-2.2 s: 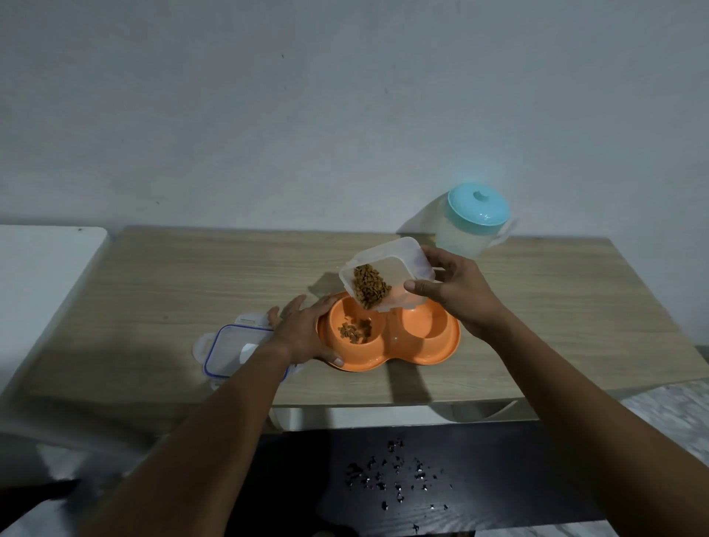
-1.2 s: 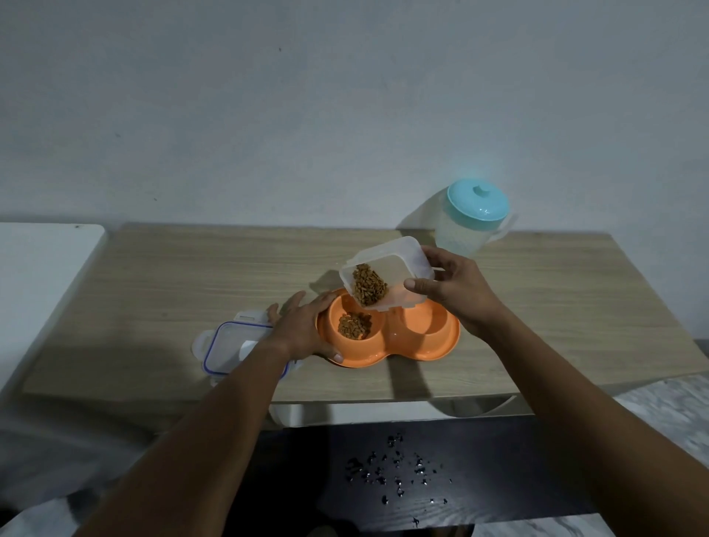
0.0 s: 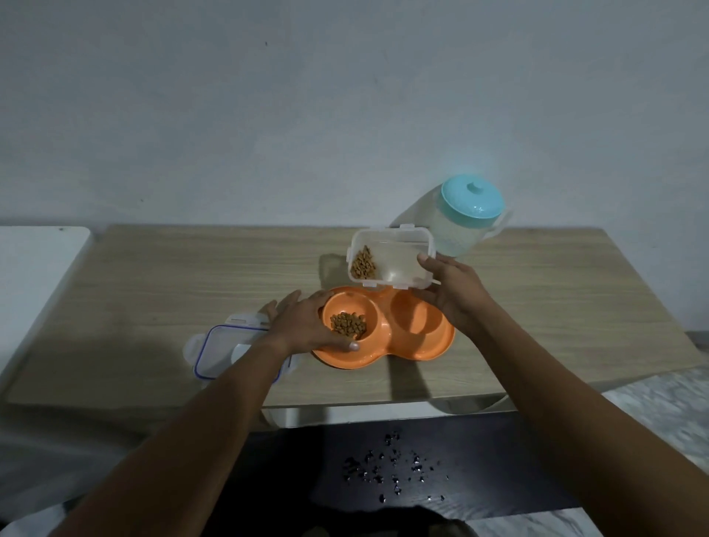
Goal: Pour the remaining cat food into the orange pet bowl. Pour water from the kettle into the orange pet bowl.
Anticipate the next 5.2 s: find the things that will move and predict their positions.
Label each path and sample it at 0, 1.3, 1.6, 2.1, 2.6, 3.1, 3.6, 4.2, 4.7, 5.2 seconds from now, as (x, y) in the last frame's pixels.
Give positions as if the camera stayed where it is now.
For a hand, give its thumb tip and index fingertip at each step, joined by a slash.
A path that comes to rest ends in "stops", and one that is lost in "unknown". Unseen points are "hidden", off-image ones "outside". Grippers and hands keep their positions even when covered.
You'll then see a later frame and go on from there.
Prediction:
clear plastic food box: (391, 258) (344, 250) stops
water pitcher with turquoise lid: (465, 215) (465, 215) (467, 217) (474, 227) (507, 254) (519, 299) (525, 314) (531, 317) stops
left hand: (357, 348)/(338, 291) (409, 343)/(379, 306) (411, 337)/(374, 300) (409, 339)/(367, 294) (404, 338)/(365, 296) (401, 338)/(366, 281) (405, 341)/(368, 289) stops
right hand: (417, 260)/(413, 257) (504, 190)/(506, 196) (492, 198)/(487, 226) (503, 210)/(495, 233) (541, 236)/(532, 256) (556, 277)/(548, 305) (549, 290)/(558, 322) (557, 292)/(567, 321) (560, 289)/(565, 322) (560, 288)/(577, 319)

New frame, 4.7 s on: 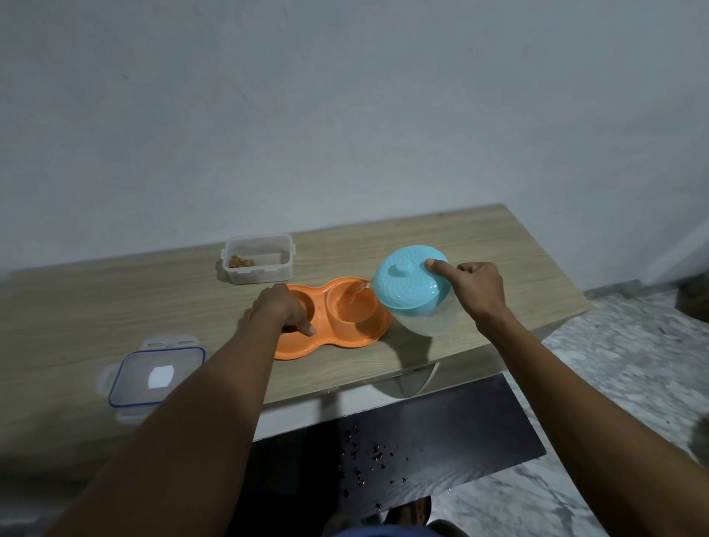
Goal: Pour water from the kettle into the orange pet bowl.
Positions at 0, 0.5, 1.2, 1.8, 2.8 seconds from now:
water pitcher with turquoise lid: (414, 289) (415, 287) (417, 286) (420, 282) (381, 228)
right hand: (427, 262)/(447, 291) (427, 261)/(451, 285) (429, 259)/(450, 287) (433, 257)/(457, 280) (401, 206)/(407, 228)

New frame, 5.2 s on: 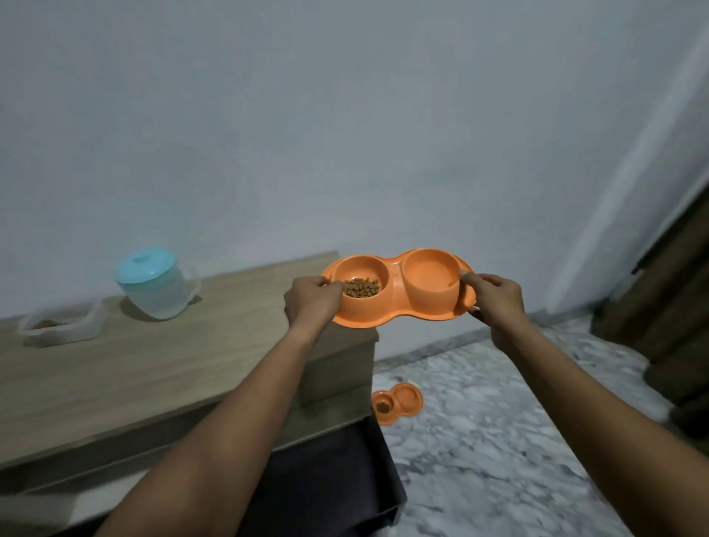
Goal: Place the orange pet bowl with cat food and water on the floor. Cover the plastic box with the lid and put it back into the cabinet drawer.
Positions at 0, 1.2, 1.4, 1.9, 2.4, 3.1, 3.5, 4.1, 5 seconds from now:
orange double pet bowl: (397, 288) (516, 262) (499, 294) (468, 373) (461, 383) stops
left hand: (339, 282)/(341, 292) (491, 262)/(482, 259) (477, 293)/(467, 294) (453, 378)/(444, 376) (450, 386)/(438, 384) (466, 279)/(456, 270) (413, 278)/(405, 264) (126, 337)/(122, 322) outside
right hand: (462, 272)/(464, 279) (553, 264)/(550, 264) (529, 295)/(526, 292) (489, 367)/(488, 366) (481, 378)/(480, 378) (491, 273)/(490, 270) (449, 273)/(446, 267) (173, 329)/(175, 324) (8, 390)/(8, 392)

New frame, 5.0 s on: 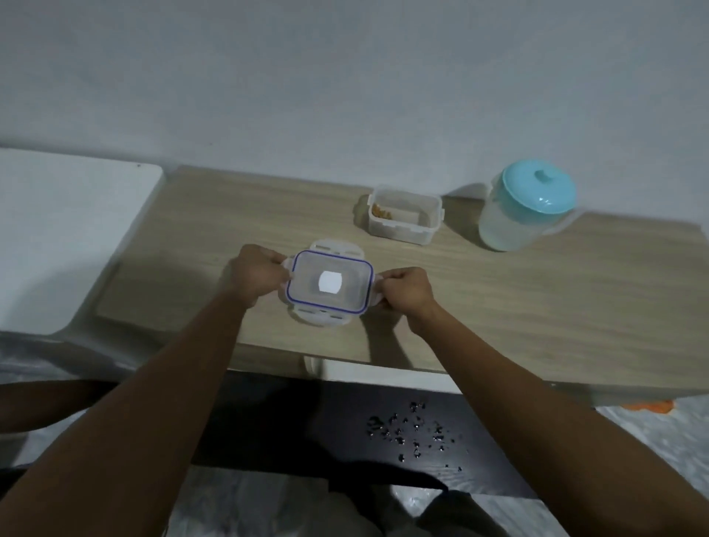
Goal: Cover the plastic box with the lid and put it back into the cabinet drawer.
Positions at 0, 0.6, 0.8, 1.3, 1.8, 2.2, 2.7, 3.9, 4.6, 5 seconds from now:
clear plastic food box: (404, 216) (404, 216) (404, 216) (404, 216) (403, 224) (403, 229) (404, 226) (409, 244) (466, 365) (435, 451)
clear lid with blue rim: (330, 282) (431, 185) (428, 187) (417, 187) (418, 189) (415, 193) (419, 189) (427, 218) (557, 451) outside
left hand: (294, 282)/(292, 272) (372, 183)/(376, 182) (380, 193)/(376, 187) (378, 198)/(367, 188) (380, 201)/(366, 196) (380, 208)/(369, 209) (382, 204)/(373, 211) (402, 254)/(385, 224) (465, 409)/(442, 357) (427, 508)/(403, 453)
right hand: (373, 288)/(370, 288) (464, 213)/(458, 212) (453, 210)/(457, 200) (444, 211)/(450, 200) (444, 210)/(454, 205) (442, 214)/(445, 214) (438, 213)/(441, 222) (419, 260)/(434, 229) (479, 394)/(507, 346) (456, 491)/(479, 430)

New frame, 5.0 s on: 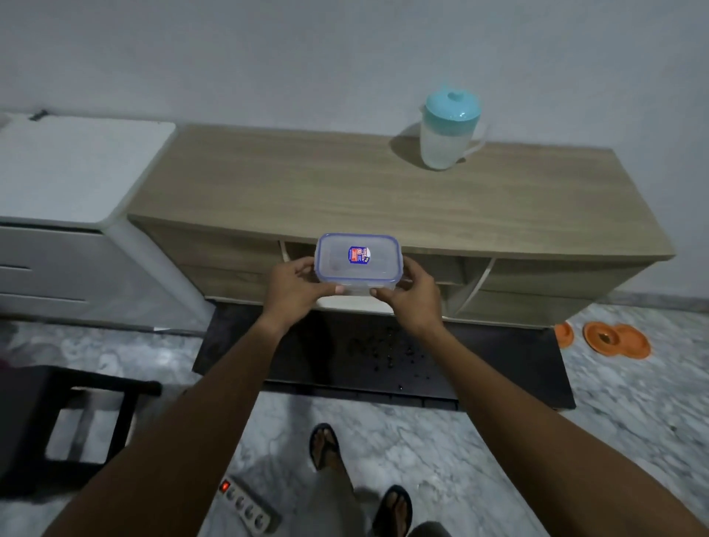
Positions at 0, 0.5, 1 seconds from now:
clear plastic food box: (359, 278) (334, 294) (334, 287)
clear lid with blue rim: (359, 257) (335, 279) (335, 273)
left hand: (344, 293)/(331, 267) (319, 302)/(306, 281) (323, 288)/(312, 276)
right hand: (370, 294)/(389, 259) (343, 307)/(360, 283) (343, 299)/(358, 281)

